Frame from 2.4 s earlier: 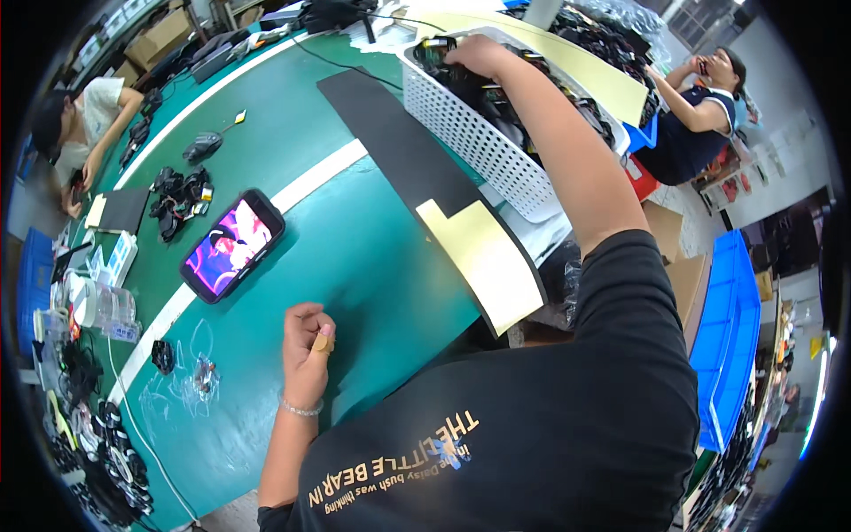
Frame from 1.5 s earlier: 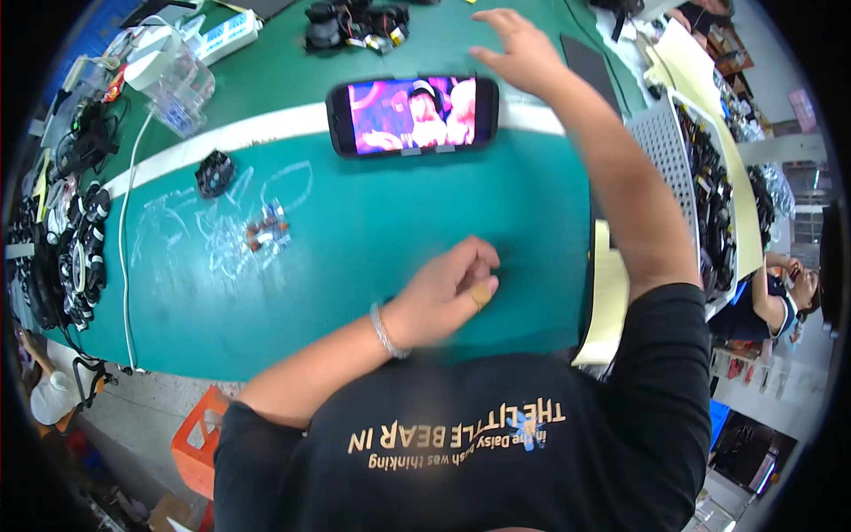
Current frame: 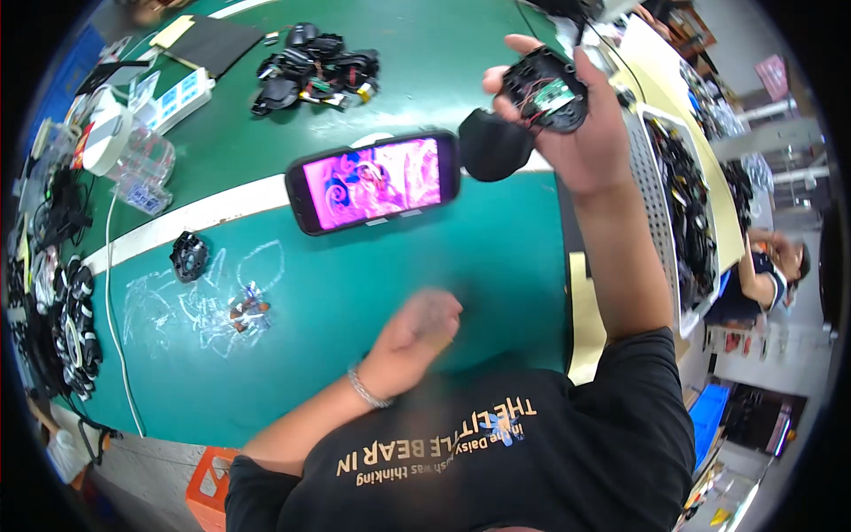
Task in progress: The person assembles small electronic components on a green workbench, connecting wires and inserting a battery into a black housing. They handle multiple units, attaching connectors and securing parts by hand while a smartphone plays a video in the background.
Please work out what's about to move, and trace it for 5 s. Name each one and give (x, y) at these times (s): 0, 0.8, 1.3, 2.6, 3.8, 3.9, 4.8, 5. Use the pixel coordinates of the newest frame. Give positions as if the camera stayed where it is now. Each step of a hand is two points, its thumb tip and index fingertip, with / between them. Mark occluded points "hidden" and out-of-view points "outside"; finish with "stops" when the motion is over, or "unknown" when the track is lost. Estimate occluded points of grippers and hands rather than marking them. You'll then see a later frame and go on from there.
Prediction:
black earcup housing with circuit board and battery: (543, 93) (494, 309) (477, 295) (437, 286) (434, 283) (434, 283) (441, 293) (447, 297)
left hand: (454, 326)/(458, 309) (476, 364)/(467, 294) (445, 338)/(443, 303) (430, 304)/(432, 292) (427, 304)/(420, 305) (426, 303)/(420, 304) (434, 311)/(423, 315) (436, 315)/(425, 318)
right hand: (575, 51)/(510, 42) (508, 329)/(470, 273) (467, 332)/(479, 274) (462, 304)/(473, 290) (476, 305)/(471, 293) (478, 300)/(476, 288) (471, 293)/(473, 285) (471, 292)/(475, 282)

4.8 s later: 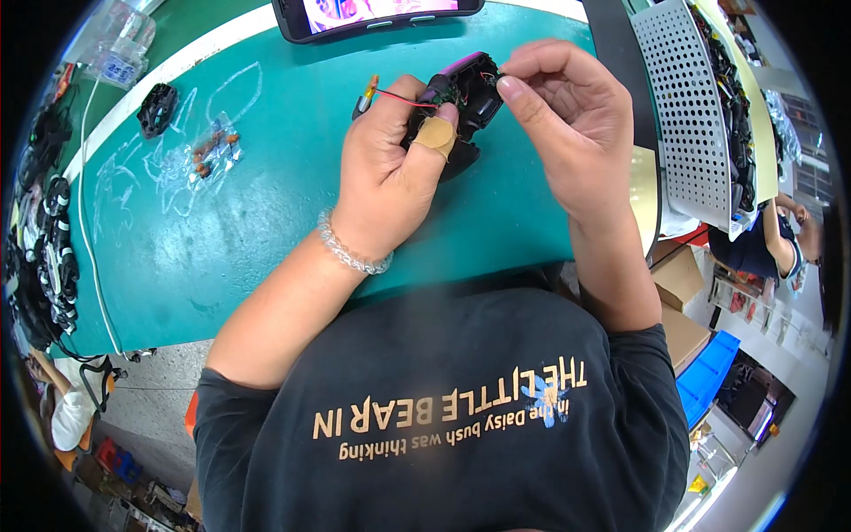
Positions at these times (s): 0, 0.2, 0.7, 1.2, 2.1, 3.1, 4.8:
black earcup housing with circuit board and battery: (461, 98) (469, 104) (488, 130) (471, 119) (452, 99) (442, 125) (460, 110)
left hand: (451, 114)/(436, 126) (455, 120)/(439, 132) (473, 150)/(463, 143) (458, 131)/(460, 114) (439, 126)/(429, 88) (432, 128)/(428, 113) (454, 114)/(448, 113)
right hand: (504, 83)/(506, 74) (504, 84)/(508, 73) (521, 128)/(523, 107) (490, 118)/(522, 93) (459, 92)/(489, 79) (343, 460)/(301, 464) unknown

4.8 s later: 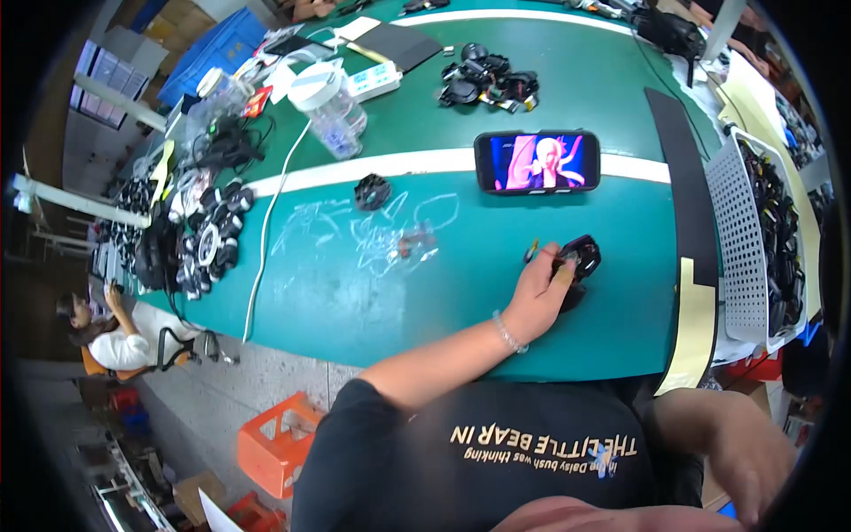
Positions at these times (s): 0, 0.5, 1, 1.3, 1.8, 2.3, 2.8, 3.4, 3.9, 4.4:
black earcup housing with circuit board and battery: (578, 258) (575, 253) (569, 254) (569, 244) (580, 258) (576, 277) (567, 248) (556, 243) (568, 249) (570, 253)
left hand: (575, 261)/(571, 259) (567, 258)/(571, 253) (561, 256)/(553, 238) (559, 250)/(557, 235) (574, 263)/(579, 252) (570, 280)/(575, 267) (559, 262)/(565, 239) (553, 253)/(558, 239) (561, 257)/(564, 239) (564, 259)/(565, 243)

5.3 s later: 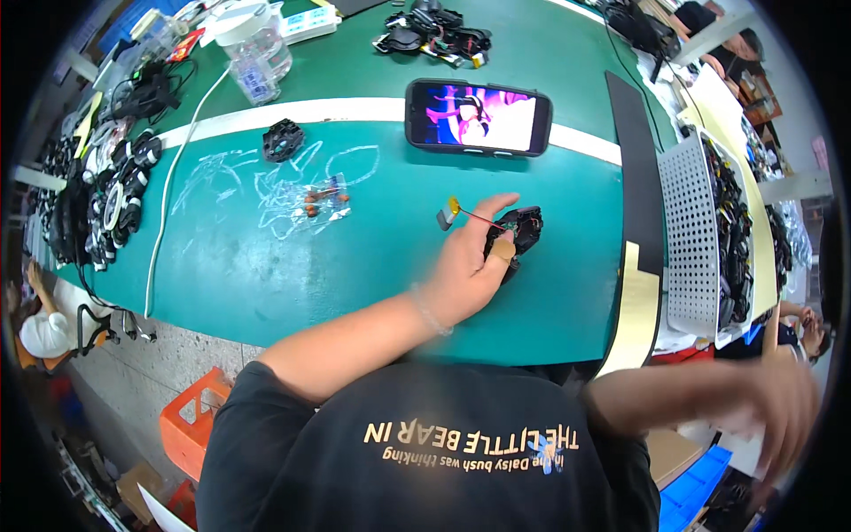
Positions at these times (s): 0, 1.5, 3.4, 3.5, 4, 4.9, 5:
black earcup housing with circuit board and battery: (517, 231) (513, 222) (520, 233) (519, 232) (513, 217) (499, 211) (498, 212)
left hand: (511, 238)/(512, 205) (503, 229)/(517, 195) (508, 249)/(522, 186) (508, 249)/(522, 184) (503, 242)/(514, 172) (497, 215)/(494, 194) (499, 215)/(496, 192)

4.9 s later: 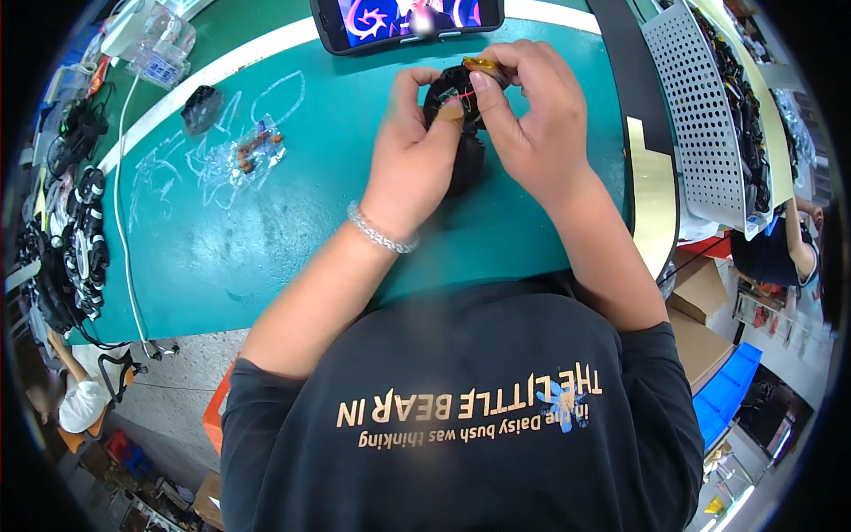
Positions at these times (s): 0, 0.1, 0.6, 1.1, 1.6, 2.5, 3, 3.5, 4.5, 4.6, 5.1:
black earcup housing with circuit board and battery: (457, 98) (456, 99) (469, 115) (479, 124) (483, 134) (478, 131) (471, 136) (485, 130) (519, 171) (514, 169) (760, 156)
left hand: (458, 104)/(448, 82) (459, 103)/(450, 79) (471, 119)/(466, 94) (479, 126)/(474, 102) (485, 131)/(485, 116) (467, 127)/(481, 114) (462, 130)/(476, 118) (477, 128)/(486, 103) (487, 184)/(501, 142) (479, 172)/(488, 133) unknown
right hand: (479, 78)/(486, 64) (479, 88)/(486, 74) (488, 111)/(491, 98) (493, 112)/(496, 99) (503, 116)/(492, 110) (484, 99)/(500, 93) (479, 106)/(491, 102) (496, 99)/(499, 118) (511, 193)/(521, 150) (505, 194)/(526, 137) (787, 174)/(783, 162)

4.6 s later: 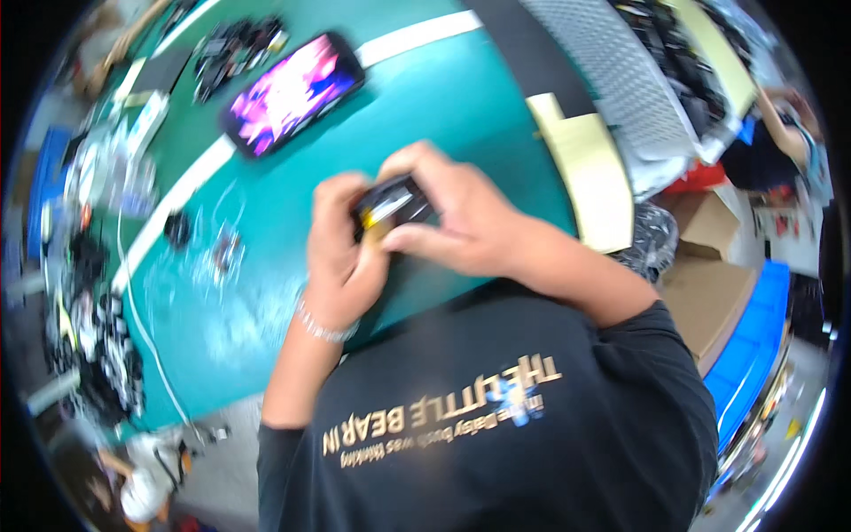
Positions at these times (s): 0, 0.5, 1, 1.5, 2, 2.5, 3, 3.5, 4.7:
black earcup housing with circuit board and battery: (396, 209) (679, 59) outside hidden hidden hidden hidden hidden hidden
black earcup housing with circuit board and battery: (267, 35) (267, 35) (267, 35) (267, 35) (267, 35) (331, 15) outside (354, 140) (343, 158)
right hand: (387, 236)/(390, 180) (717, 61)/(707, 50) outside outside (284, 39)/(269, 19) (337, 26)/(321, 5) outside (363, 141)/(332, 121) (347, 163)/(354, 148)

